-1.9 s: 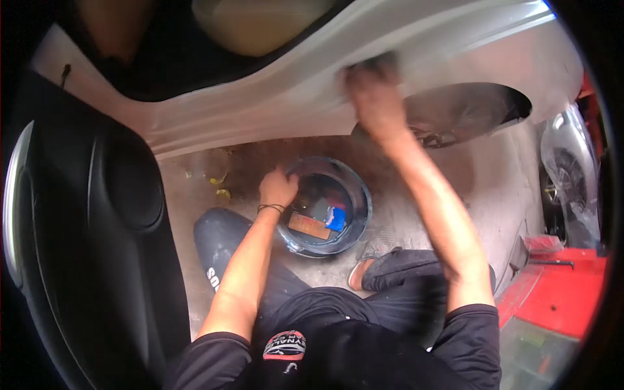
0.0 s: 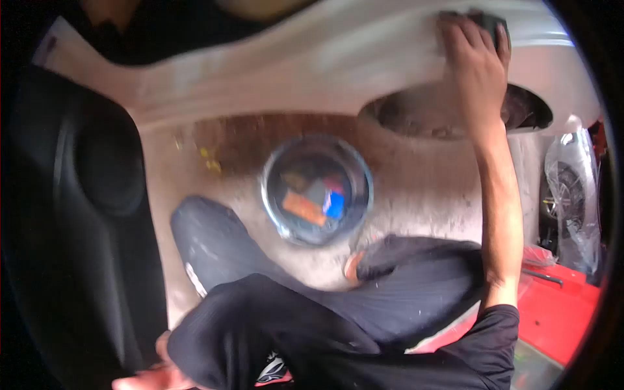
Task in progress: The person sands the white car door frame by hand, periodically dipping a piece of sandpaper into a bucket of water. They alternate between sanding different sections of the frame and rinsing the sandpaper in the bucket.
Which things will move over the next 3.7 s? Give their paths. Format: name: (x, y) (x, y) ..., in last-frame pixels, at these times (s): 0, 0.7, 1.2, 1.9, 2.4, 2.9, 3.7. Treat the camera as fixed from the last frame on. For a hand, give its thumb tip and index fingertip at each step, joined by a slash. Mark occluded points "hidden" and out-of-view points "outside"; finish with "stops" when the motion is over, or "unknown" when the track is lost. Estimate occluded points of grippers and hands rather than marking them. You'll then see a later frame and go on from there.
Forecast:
dark gray piece of sandpaper: (485, 29) hidden hidden (483, 30) (486, 33) (433, 37) (369, 24)
left hand: (257, 317)/(258, 298) (252, 356)/(266, 325) (284, 306)/(280, 291) (263, 221)/(261, 232) (270, 170)/(267, 163) (275, 150)/(276, 143) (381, 28)/(363, 22)
right hand: (453, 46)/(439, 25) (457, 57)/(443, 34) (437, 51)/(421, 31) (466, 46)/(451, 17) (445, 42)/(437, 20) (425, 55)/(417, 36) (319, 237)/(328, 207)

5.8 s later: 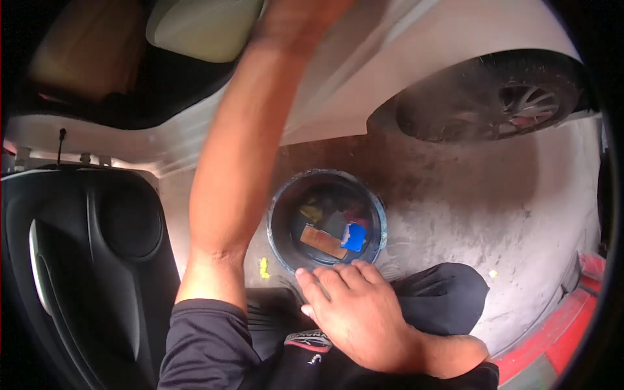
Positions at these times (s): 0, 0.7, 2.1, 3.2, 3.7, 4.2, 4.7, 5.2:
dark gray piece of sandpaper: hidden (275, 65) (179, 168) (222, 146) (178, 160) (177, 159) (176, 157) (203, 125)
right hand: (311, 310)/(309, 276) (318, 341)/(319, 309) (355, 324)/(348, 296) (325, 333)/(309, 304) (340, 304)/(326, 273) (334, 297)/(320, 268) (339, 299)/(326, 269) (329, 296)/(315, 266)

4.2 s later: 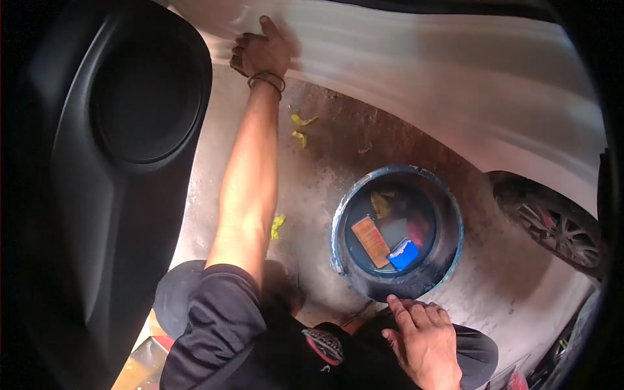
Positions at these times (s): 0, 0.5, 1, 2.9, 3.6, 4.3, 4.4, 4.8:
dark gray piece of sandpaper: (259, 48) (262, 45) (323, 31) hidden (420, 104) (552, 269) (523, 274) (408, 222)
left hand: (271, 20)/(243, 35) (300, 30)/(265, 23) (367, 52)/(343, 30) unknown

